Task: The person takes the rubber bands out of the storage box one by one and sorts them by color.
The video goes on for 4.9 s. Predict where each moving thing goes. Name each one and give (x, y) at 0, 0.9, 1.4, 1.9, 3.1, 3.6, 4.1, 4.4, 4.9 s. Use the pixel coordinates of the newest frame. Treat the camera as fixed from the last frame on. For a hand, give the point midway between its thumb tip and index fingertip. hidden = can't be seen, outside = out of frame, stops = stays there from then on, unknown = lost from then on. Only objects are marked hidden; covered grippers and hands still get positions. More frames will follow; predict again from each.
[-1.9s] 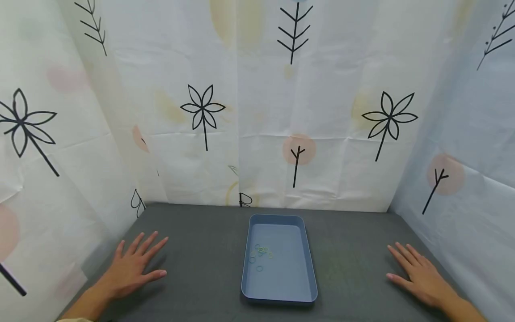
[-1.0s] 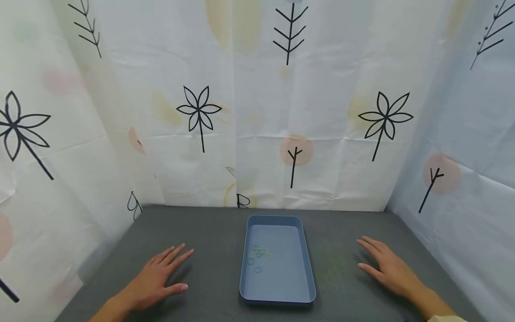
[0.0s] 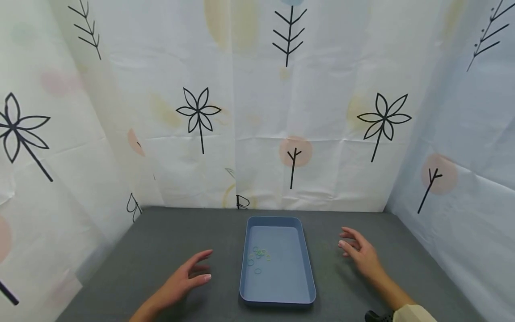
left hand: (209, 264) (228, 262) (235, 259) (243, 261) stops
right hand: (341, 237) (319, 230) (307, 230) (289, 232) (266, 245) (262, 250) stops

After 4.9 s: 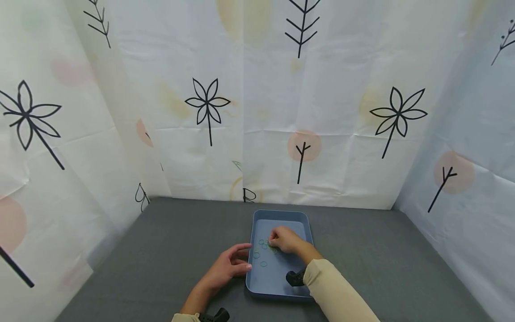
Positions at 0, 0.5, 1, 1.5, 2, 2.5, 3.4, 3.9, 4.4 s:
green rubber band: hidden hidden hidden (267, 244) (275, 231) (290, 221) (316, 226) (321, 236) (323, 238)
right hand: (270, 244) (267, 246) (266, 247) (267, 244) (275, 232) (290, 221) (317, 226) (322, 236) (324, 238)

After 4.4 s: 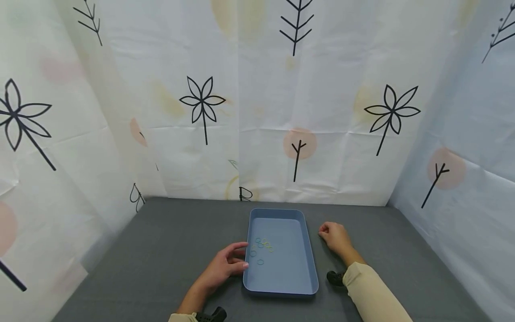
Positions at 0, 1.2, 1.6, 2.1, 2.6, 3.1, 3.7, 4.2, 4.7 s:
right hand: (320, 235) (302, 216) (286, 217) (268, 228) (261, 241) stops

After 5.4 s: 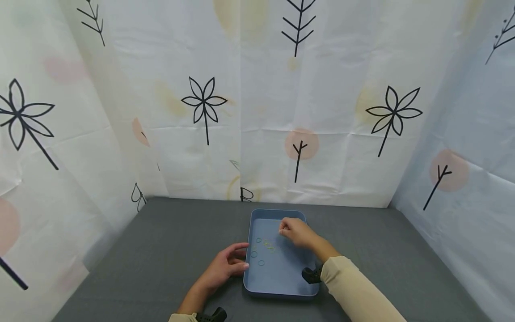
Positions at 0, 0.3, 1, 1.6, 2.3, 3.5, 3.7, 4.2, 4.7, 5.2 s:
green rubber band: (280, 234) (289, 231) (313, 229) (326, 235) (328, 237) hidden hidden (327, 237) stops
right hand: (280, 234) (289, 230) (314, 229) (327, 235) (329, 236) (309, 216) (301, 214) (284, 221) (270, 231) (267, 242)

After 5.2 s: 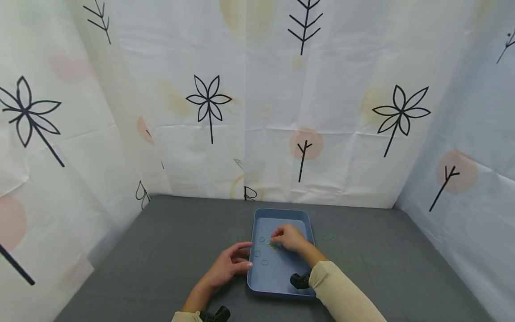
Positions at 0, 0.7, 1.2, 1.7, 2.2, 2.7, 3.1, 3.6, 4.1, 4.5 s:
yellow rubber band: (272, 246) (271, 246) (271, 246) (273, 242) (283, 236) (300, 232) (313, 232) (321, 240) (325, 243) (325, 244)
right hand: (270, 242) (272, 246) (271, 247) (275, 242) (283, 235) (300, 231) (314, 232) (323, 240) (327, 244) (327, 245)

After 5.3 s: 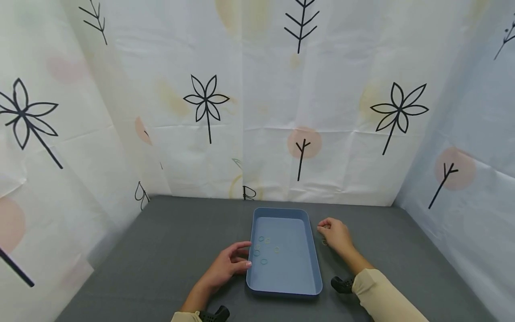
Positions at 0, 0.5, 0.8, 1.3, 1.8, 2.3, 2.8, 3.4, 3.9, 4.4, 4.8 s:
yellow rubber band: (278, 249) (278, 249) (278, 249) (278, 249) (278, 249) (277, 248) (277, 249) (278, 245) (289, 239) (303, 235) (315, 237)
right hand: (318, 229) (304, 219) (293, 223) (280, 235) (277, 246) (277, 250) (276, 250) (278, 245) (288, 236) (303, 233) (316, 236)

